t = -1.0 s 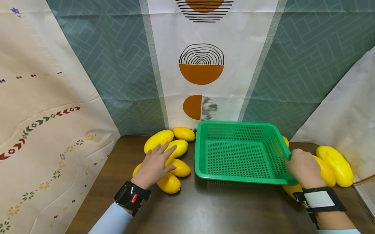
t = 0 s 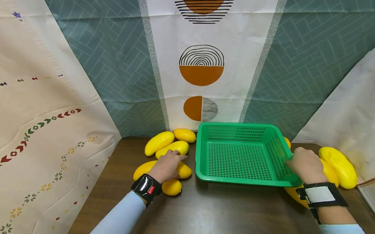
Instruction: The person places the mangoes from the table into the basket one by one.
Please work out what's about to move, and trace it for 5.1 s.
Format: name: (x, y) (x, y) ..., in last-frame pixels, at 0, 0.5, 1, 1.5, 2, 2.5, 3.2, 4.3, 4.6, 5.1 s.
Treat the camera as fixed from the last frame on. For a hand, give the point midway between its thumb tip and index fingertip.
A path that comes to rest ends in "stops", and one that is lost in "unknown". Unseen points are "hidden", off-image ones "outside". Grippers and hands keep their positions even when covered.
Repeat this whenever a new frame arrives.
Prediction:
small orange-yellow mango: (180, 170) (181, 170) (182, 169) (181, 151) (204, 142) (223, 153) (224, 165) (223, 170) (222, 171) (220, 171)
left hand: (182, 168) (182, 171) (183, 171) (184, 152) (206, 142) (225, 155) (225, 167) (225, 172) (224, 171) (204, 140)

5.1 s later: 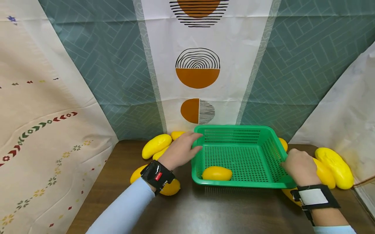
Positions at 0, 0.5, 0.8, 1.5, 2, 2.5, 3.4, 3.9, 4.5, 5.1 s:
large yellow mango: (165, 153) (165, 153) (165, 153) (173, 154) (175, 155) (177, 151) (203, 128) (220, 136) (224, 150) (223, 155)
left hand: (201, 142) (171, 139) (171, 148) (172, 154) (174, 158) (174, 151) (202, 127) (218, 137) (222, 151) (222, 157)

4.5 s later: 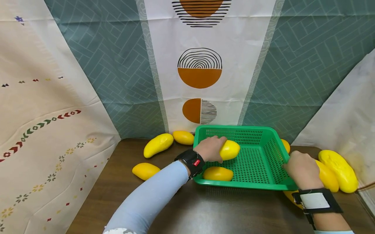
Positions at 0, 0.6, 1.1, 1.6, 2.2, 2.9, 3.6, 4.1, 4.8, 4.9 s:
large yellow mango: (224, 151) (224, 156) (224, 158) stops
left hand: (223, 152) (223, 157) (223, 159) (222, 160) (221, 160) (205, 130) (162, 128) (157, 139) (155, 146) (155, 147)

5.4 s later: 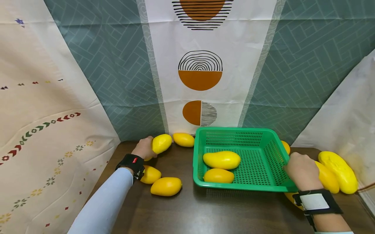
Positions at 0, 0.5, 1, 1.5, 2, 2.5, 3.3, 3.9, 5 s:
long yellow mango: (158, 146) (166, 136) (188, 127) (211, 126) (225, 132) (226, 138) (220, 141) stops
left hand: (153, 148) (162, 138) (184, 129) (205, 126) (217, 130) (220, 135) (215, 139) (211, 140) (208, 132)

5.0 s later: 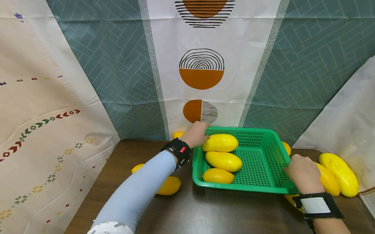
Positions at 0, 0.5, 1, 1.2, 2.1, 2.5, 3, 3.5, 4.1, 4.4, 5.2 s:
plump orange-yellow mango: (168, 186) (168, 186) (168, 186) (168, 186) (166, 185) (169, 182) (174, 157) (190, 145) (217, 155) (221, 163) (217, 172)
left hand: (208, 132) (183, 129) (173, 150) (174, 165) (171, 186) (173, 182) (177, 157) (194, 145) (220, 155) (224, 164) (222, 172)

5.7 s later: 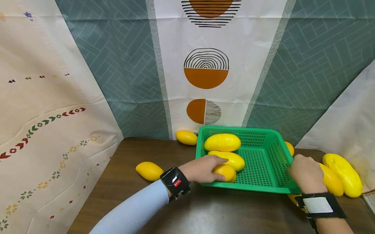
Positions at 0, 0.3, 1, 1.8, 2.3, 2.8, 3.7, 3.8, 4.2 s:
tapered orange-yellow mango: (149, 171) (149, 171) (149, 171) (149, 171) (151, 172) (154, 171) (158, 167) (158, 166) (161, 159)
left hand: (225, 169) (215, 156) (165, 161) (149, 175) (149, 172) (151, 172) (156, 168) (156, 167) (158, 160)

